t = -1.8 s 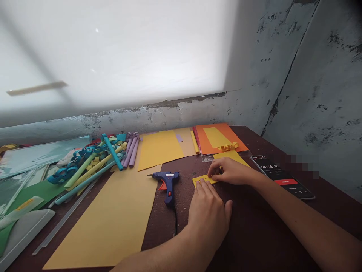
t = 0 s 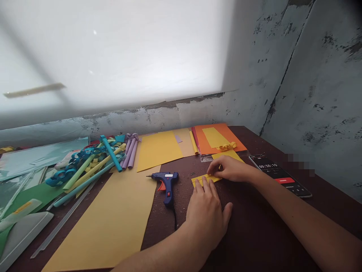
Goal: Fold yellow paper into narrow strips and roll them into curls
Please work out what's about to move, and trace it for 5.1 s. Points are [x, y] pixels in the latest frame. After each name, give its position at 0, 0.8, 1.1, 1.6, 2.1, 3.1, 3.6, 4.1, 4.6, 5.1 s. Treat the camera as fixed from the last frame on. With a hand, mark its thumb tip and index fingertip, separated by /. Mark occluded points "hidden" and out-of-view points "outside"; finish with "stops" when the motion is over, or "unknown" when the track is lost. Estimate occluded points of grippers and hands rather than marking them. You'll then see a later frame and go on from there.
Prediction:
left hand: [228, 203]/[211, 181] [232, 200]/[218, 180] [234, 200]/[219, 180] [232, 200]/[217, 179] [229, 201]/[210, 182] [227, 206]/[206, 183] [226, 204]/[207, 184] [224, 207]/[205, 184] [215, 206]/[198, 188] [222, 197]/[213, 188]
right hand: [211, 176]/[207, 177] [226, 175]/[207, 177] [226, 174]/[208, 177] [222, 175]/[209, 176] [217, 176]/[209, 176] [217, 177]/[209, 177] [217, 177]/[210, 181] [210, 180]/[210, 180] stops

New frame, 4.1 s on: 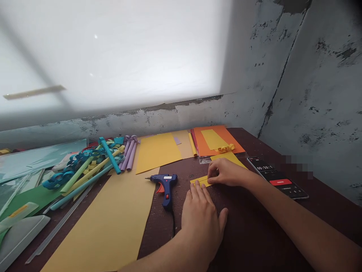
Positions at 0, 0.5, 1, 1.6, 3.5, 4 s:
small folded yellow paper strip: [204, 181] [203, 182] [203, 179] [203, 180] [211, 178] [211, 178]
left hand: [223, 209]/[204, 186] [214, 208]/[197, 191] [221, 199]/[212, 190] [229, 203]/[217, 187] [208, 183]/[206, 188] [208, 183]/[207, 187]

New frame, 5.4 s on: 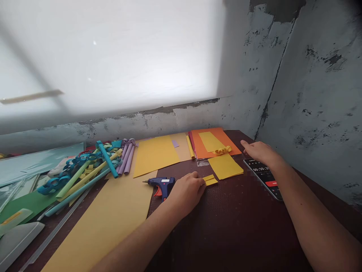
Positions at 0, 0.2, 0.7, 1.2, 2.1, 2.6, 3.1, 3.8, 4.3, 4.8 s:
small folded yellow paper strip: [208, 181] [209, 180] [206, 181] [203, 182] stops
left hand: [205, 185]/[204, 190] [205, 185]/[205, 190] [204, 185]/[203, 191] [198, 188]/[199, 191] [196, 184]/[194, 187] [196, 185]/[194, 188] [199, 193]/[203, 193] [215, 201]/[205, 189] [217, 202]/[205, 187] [219, 201]/[208, 187]
right hand: [241, 141]/[246, 155] [231, 148]/[233, 154] [214, 187]/[210, 184] [214, 185]/[211, 186] [207, 180]/[211, 183] [207, 181]/[210, 183] [207, 181]/[211, 183] [207, 181]/[210, 183] [209, 180]/[215, 182] [212, 179]/[217, 181]

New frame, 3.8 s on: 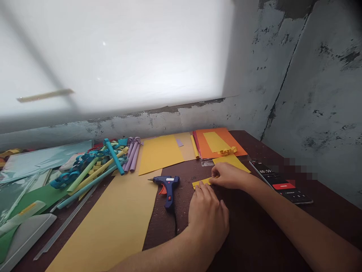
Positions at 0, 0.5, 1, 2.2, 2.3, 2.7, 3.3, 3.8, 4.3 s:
left hand: [220, 201]/[209, 189] [221, 202]/[209, 186] [224, 202]/[212, 186] [227, 197]/[220, 180] [228, 198]/[221, 180] [222, 196]/[213, 191] [198, 186]/[199, 191] [197, 186]/[203, 189] [199, 186]/[201, 191]
right hand: [212, 181]/[215, 183] [214, 180]/[220, 182] [216, 180]/[222, 182] [221, 178]/[215, 178] [222, 177]/[215, 178] [218, 179]/[216, 180] [218, 179]/[212, 180] [220, 182]/[215, 185] [219, 183]/[215, 185]

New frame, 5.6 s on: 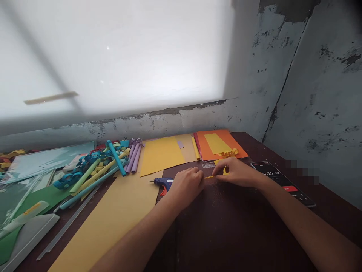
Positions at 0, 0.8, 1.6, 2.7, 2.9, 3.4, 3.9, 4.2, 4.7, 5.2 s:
left hand: [202, 179]/[201, 184] [207, 174]/[208, 175] [204, 174]/[208, 175] [205, 174]/[209, 174] [204, 175]/[209, 175] [204, 176]/[210, 175] [204, 176]/[209, 175] stops
right hand: [218, 178]/[214, 180] [211, 169]/[214, 168] [209, 171]/[209, 171] [212, 173]/[210, 172] [212, 174]/[210, 173] [212, 175]/[209, 174] [212, 175]/[209, 173] [212, 174]/[210, 173] [211, 175]/[208, 175] [211, 176]/[208, 176]

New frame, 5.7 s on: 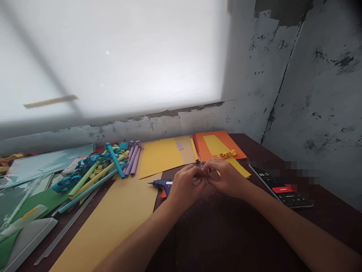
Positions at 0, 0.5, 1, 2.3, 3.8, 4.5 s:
small folded yellow paper strip: [205, 176] [204, 176] [205, 175] [204, 173] [201, 170] [194, 165]
left hand: [200, 179]/[206, 178] [200, 180]/[206, 178] [200, 179]/[206, 177] [202, 176]/[205, 175] [194, 174]/[198, 174] [185, 172]/[190, 171]
right hand: [208, 176]/[206, 178] [208, 178]/[205, 178] [210, 177]/[205, 178] [208, 174]/[206, 177] [209, 171]/[205, 173] [219, 169]/[223, 160]

